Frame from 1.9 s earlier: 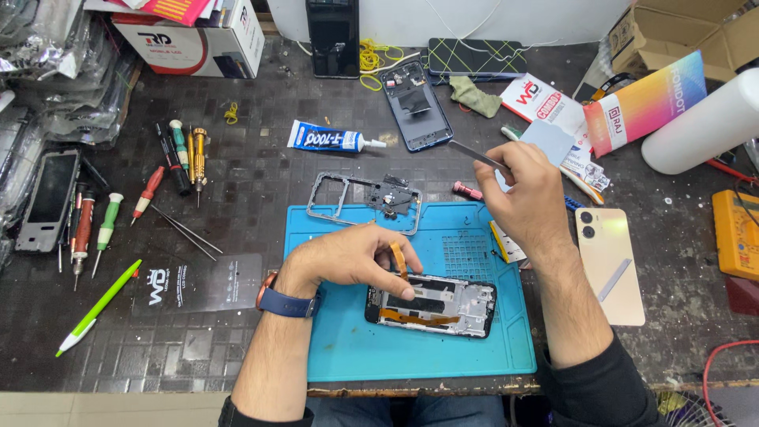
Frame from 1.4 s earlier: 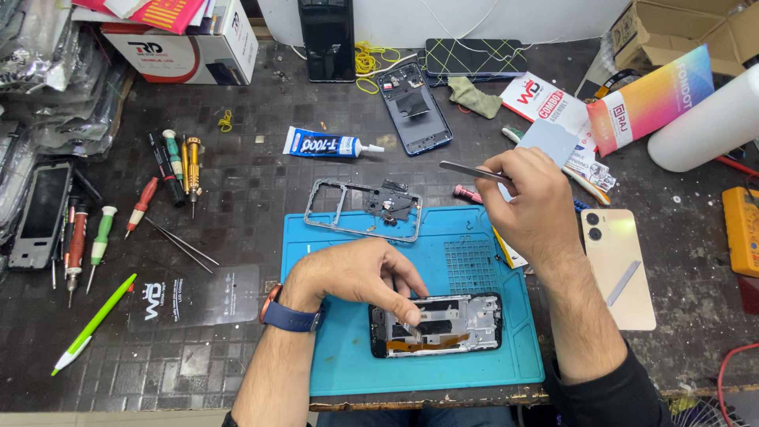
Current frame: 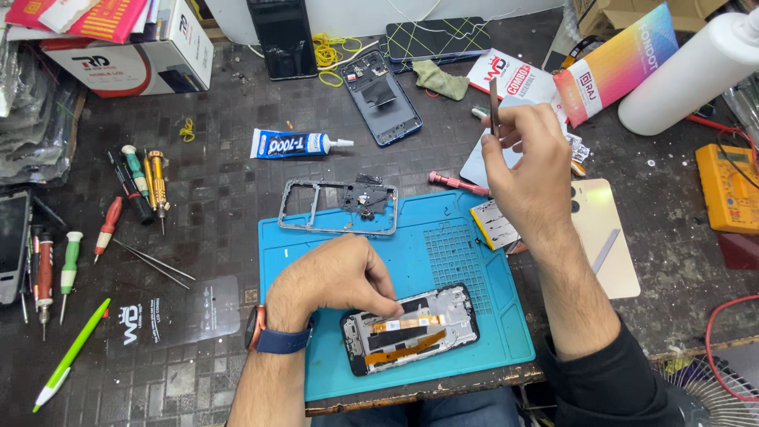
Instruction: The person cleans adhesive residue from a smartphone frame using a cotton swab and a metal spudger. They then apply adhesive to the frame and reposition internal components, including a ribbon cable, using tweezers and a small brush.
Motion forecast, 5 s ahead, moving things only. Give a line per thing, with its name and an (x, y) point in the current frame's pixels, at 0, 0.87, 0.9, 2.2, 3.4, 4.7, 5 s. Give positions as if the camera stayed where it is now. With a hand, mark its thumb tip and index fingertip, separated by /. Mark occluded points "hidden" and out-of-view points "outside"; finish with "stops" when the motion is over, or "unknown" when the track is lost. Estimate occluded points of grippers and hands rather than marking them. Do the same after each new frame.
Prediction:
flat silver tweezers: (493, 111) (571, 178) (581, 200) (515, 358) (494, 373) stops
left hand: (391, 315)/(386, 305) (430, 305)/(414, 289) (429, 305)/(413, 290) (432, 307)/(413, 293) (432, 305)/(431, 293) (434, 303)/(435, 290) (432, 301)/(438, 288)
right hand: (489, 138)/(491, 125) (527, 191)/(545, 179) (534, 204)/(552, 192) (482, 335)/(502, 340) (472, 348)/(480, 345) (460, 350)/(483, 353) (463, 350)/(485, 355)

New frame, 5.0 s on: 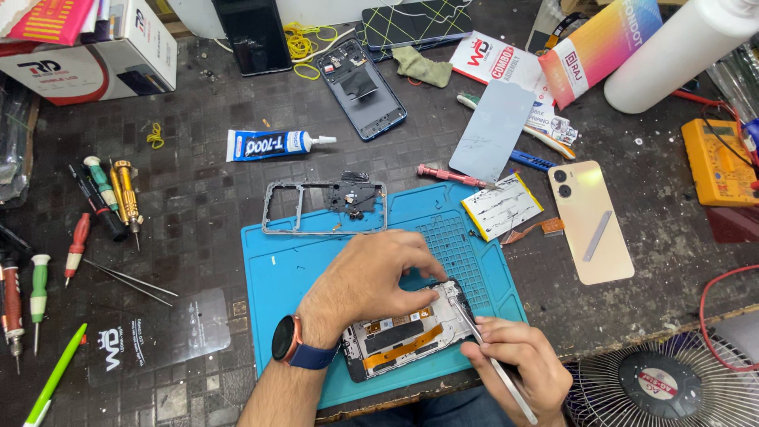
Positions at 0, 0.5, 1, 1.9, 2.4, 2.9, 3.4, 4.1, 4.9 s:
flat silver tweezers: (493, 361) (483, 365) (488, 363) (512, 345) (514, 339) (530, 337) (567, 334) (510, 276) (461, 277)
left hand: (430, 297)/(436, 283) (437, 311)/(441, 290) (446, 311)/(448, 296) (351, 192)/(347, 184) (326, 187)/(323, 182) (314, 181)/(309, 179) (311, 183)/(307, 178) (440, 258)/(432, 255) (440, 278)/(431, 270)
right hand: (464, 343)/(486, 346) (456, 345)/(475, 348) (459, 344)/(480, 349) (492, 321)/(510, 315) (493, 318)/(512, 311) (502, 319)/(527, 313) (525, 319)/(547, 312) (490, 285)/(487, 272) (460, 288)/(447, 264)

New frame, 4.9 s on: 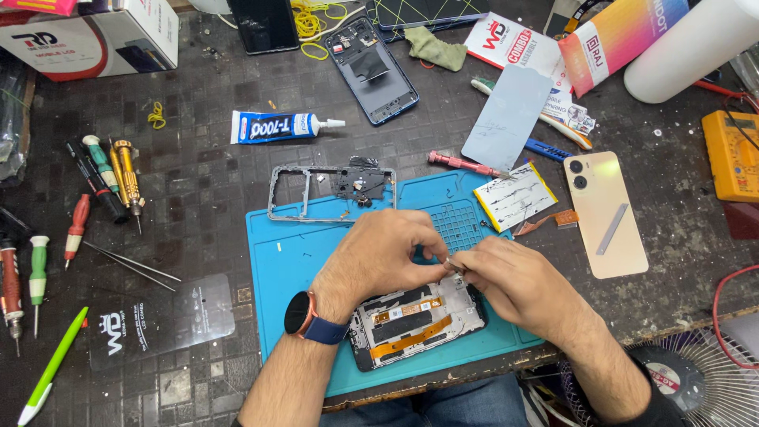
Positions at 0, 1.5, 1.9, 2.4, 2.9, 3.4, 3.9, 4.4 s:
flat silver tweezers: (468, 269) (497, 248) (521, 259) (509, 262) (510, 265) (512, 261) (527, 258) (529, 261)
left hand: (447, 269)/(438, 262) (444, 270)/(441, 267) (443, 269)/(440, 265) (444, 261)/(438, 258) (442, 261)/(439, 258) (444, 262)/(438, 259) (452, 281)/(446, 268) (446, 281)/(446, 276)
right hand: (467, 280)/(455, 256) (481, 271)/(478, 257) (483, 276)/(480, 265) (477, 283)/(475, 276) (477, 283)/(474, 275) (483, 280)/(477, 276) (491, 266)/(491, 266) (490, 271)/(490, 269)

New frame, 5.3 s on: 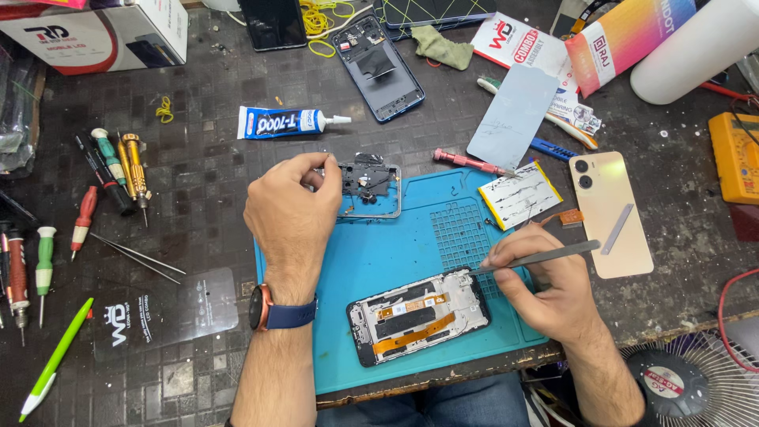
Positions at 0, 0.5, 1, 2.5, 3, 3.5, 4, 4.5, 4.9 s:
flat silver tweezers: (536, 257) (538, 257) (534, 260) (563, 184) stops
pinkish-red metal precision screwdriver: (474, 164) (474, 164) (474, 164) (467, 154) (411, 300) (399, 308) (397, 313) (396, 314) (388, 315)
left hand: (329, 163)/(327, 160) (330, 160)/(327, 160) (344, 163)/(341, 160) (368, 158)/(365, 159) (370, 153)/(365, 154) (376, 154)/(373, 155) stops
right hand: (497, 271)/(498, 262) (498, 278)/(502, 265) (498, 274)/(501, 269) (467, 162)/(471, 147) (412, 310)/(412, 291) (406, 315)/(395, 286) (410, 321)/(396, 290) (408, 322)/(394, 290) (402, 322)/(388, 300)

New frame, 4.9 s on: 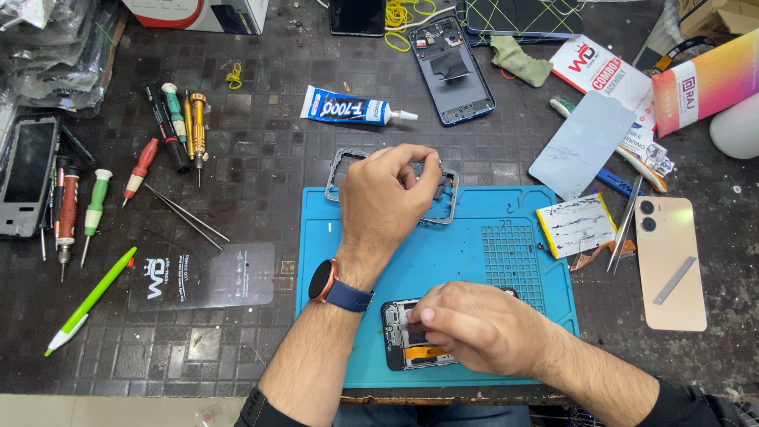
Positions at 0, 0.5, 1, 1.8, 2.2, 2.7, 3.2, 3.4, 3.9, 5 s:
pinkish-red metal precision screwdriver: (422, 323) (399, 317) (405, 347) (424, 334) (426, 333) (428, 333) (433, 324) (435, 335) (432, 337) (429, 327)
right hand: (424, 332)/(424, 308) (410, 334)/(390, 312) (412, 365)/(398, 362) (424, 350)/(436, 335) (424, 348)/(435, 340) (420, 353)/(434, 329) (433, 330)/(439, 318) (424, 357)/(445, 340) (425, 350)/(436, 340) (426, 346)/(436, 328)

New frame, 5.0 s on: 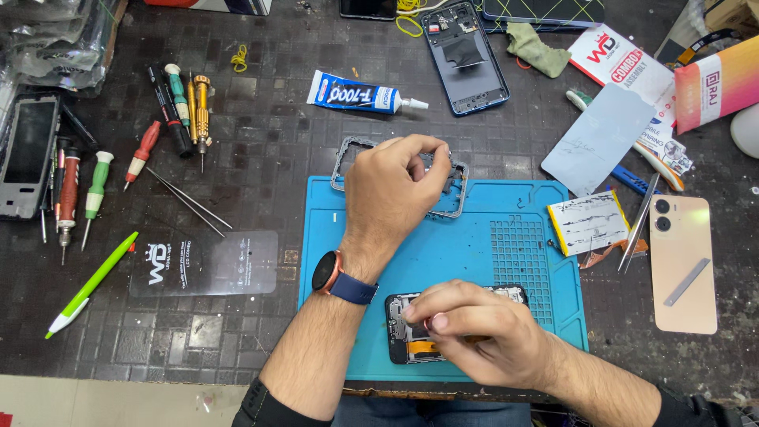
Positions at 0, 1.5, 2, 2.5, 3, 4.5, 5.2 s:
pinkish-red metal precision screwdriver: (432, 323) (451, 291) (515, 204) (525, 208) (495, 240) (434, 325) (434, 338)
left hand: (443, 151)/(438, 151) (445, 152)/(438, 152) (454, 151)/(447, 203) (459, 160)/(430, 205) (460, 164)/(439, 200) (459, 162)/(441, 188) (457, 164)/(442, 191)
right hand: (429, 341)/(440, 324) (464, 297)/(492, 271) (536, 201)/(582, 188) (540, 208)/(588, 203) (510, 238)/(558, 218) (437, 345)/(455, 317) (429, 358)/(453, 334)

